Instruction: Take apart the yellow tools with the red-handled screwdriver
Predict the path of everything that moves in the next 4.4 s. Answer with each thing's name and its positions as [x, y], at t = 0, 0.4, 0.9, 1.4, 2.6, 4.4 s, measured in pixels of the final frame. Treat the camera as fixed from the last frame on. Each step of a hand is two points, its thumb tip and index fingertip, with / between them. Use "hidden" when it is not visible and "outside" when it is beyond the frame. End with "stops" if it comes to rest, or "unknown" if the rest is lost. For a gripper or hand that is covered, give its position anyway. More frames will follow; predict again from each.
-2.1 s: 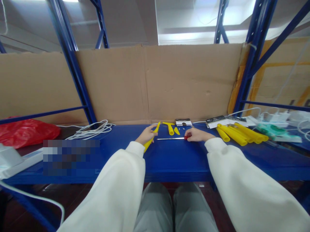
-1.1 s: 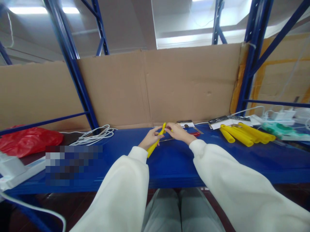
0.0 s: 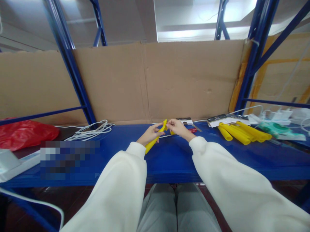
yellow T-shaped scraper: [156, 137] [157, 137] [158, 137] [154, 136] [155, 137] [179, 129]
small silver screw: hidden hidden [169, 124] [180, 121] [185, 128] hidden
left hand: [166, 133]/[164, 123] [167, 133]/[165, 123] [167, 134]/[166, 124] [160, 130]/[157, 119] [162, 132]/[158, 121] [181, 122]/[187, 122]
right hand: [165, 124]/[167, 126] [165, 125]/[168, 127] [167, 126]/[169, 127] [179, 122]/[179, 123] [186, 129]/[185, 130] [187, 122]/[186, 121]

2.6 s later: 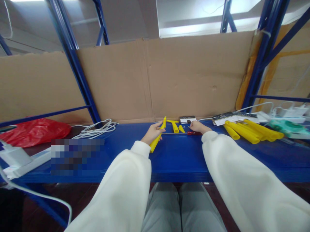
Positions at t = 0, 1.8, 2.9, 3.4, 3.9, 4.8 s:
yellow T-shaped scraper: [159, 135] [183, 127] [164, 117] [159, 129] stops
left hand: [165, 130]/[161, 120] [185, 121]/[191, 120] [169, 115]/[170, 106] [162, 129]/[169, 123] stops
right hand: [190, 127]/[189, 129] [191, 121]/[190, 119] [188, 126]/[183, 127] [187, 129]/[183, 132] [186, 124]/[183, 126] [181, 121]/[179, 123]

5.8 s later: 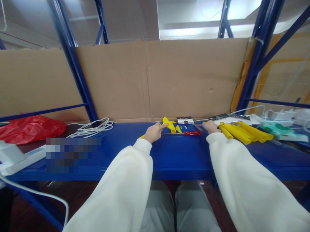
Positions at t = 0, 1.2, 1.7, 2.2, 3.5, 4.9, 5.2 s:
small yellow clamp plate: hidden hidden hidden hidden [173, 125] [187, 119] [182, 125]
right hand: [202, 124]/[204, 123] [196, 127]/[201, 127] unknown

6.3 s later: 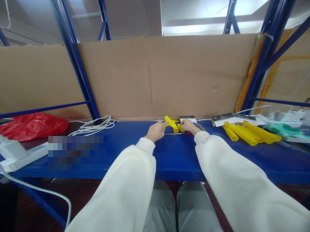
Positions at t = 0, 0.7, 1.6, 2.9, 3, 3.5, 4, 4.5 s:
yellow T-shaped scraper: [159, 128] [160, 129] [175, 122] [166, 126] [168, 126] [171, 126] stops
left hand: [163, 128]/[169, 123] [164, 129]/[169, 122] [168, 128]/[170, 120] [167, 130]/[165, 125] [169, 130]/[166, 125] [168, 131]/[169, 126] [169, 131]/[170, 122] [167, 128]/[170, 123]
right hand: [182, 126]/[179, 127] [181, 122]/[180, 122] [190, 116]/[190, 113] [193, 117]/[193, 116] [193, 117]/[193, 116] [193, 117]/[193, 116] [210, 121]/[210, 118] [225, 124]/[229, 122]

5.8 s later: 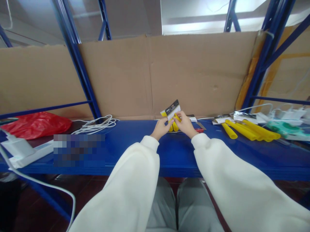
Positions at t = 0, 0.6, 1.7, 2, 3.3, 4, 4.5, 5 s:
yellow T-shaped scraper: [178, 119] [164, 116] [164, 116] [164, 116] [159, 115] [156, 114] [153, 116] [154, 119]
clear packaging sleeve with black-and-white card: [172, 110] [155, 106] [167, 111] [169, 112] [169, 115] [168, 117] [172, 116] [184, 119]
left hand: [172, 120]/[173, 119] [156, 111]/[158, 110] [168, 116]/[169, 115] [167, 117]/[168, 115] [165, 116]/[164, 113] [169, 120]/[164, 112] [158, 111]/[157, 113] [156, 115]/[156, 113]
right hand: [173, 118]/[175, 115] [167, 125]/[170, 123] [174, 114]/[176, 114] [176, 112]/[180, 115] [176, 109]/[177, 115] [173, 113]/[175, 116] [178, 113]/[180, 115] [188, 115]/[191, 113]

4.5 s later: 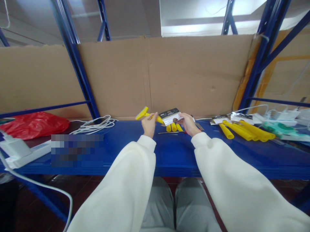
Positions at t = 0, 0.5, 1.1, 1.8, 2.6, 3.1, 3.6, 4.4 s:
yellow T-shaped scraper: [152, 117] [153, 119] [155, 120] [159, 121] [160, 121] [160, 121] [160, 121] [157, 123]
clear packaging sleeve with black-and-white card: [170, 117] [183, 119] [186, 116] [186, 119] [184, 121] [184, 120] [185, 120] [187, 119]
left hand: [157, 112]/[156, 114] [155, 116]/[155, 114] [156, 116]/[157, 116] [161, 115]/[161, 117] [162, 116]/[162, 117] [162, 116]/[162, 117] [163, 115]/[163, 117] [160, 120]/[161, 117]
right hand: [176, 113]/[178, 115] [186, 115]/[190, 113] [190, 113]/[194, 114] [189, 117]/[191, 117] [189, 121]/[187, 122] [187, 120]/[187, 120] [188, 119]/[190, 120] [199, 117]/[197, 118]

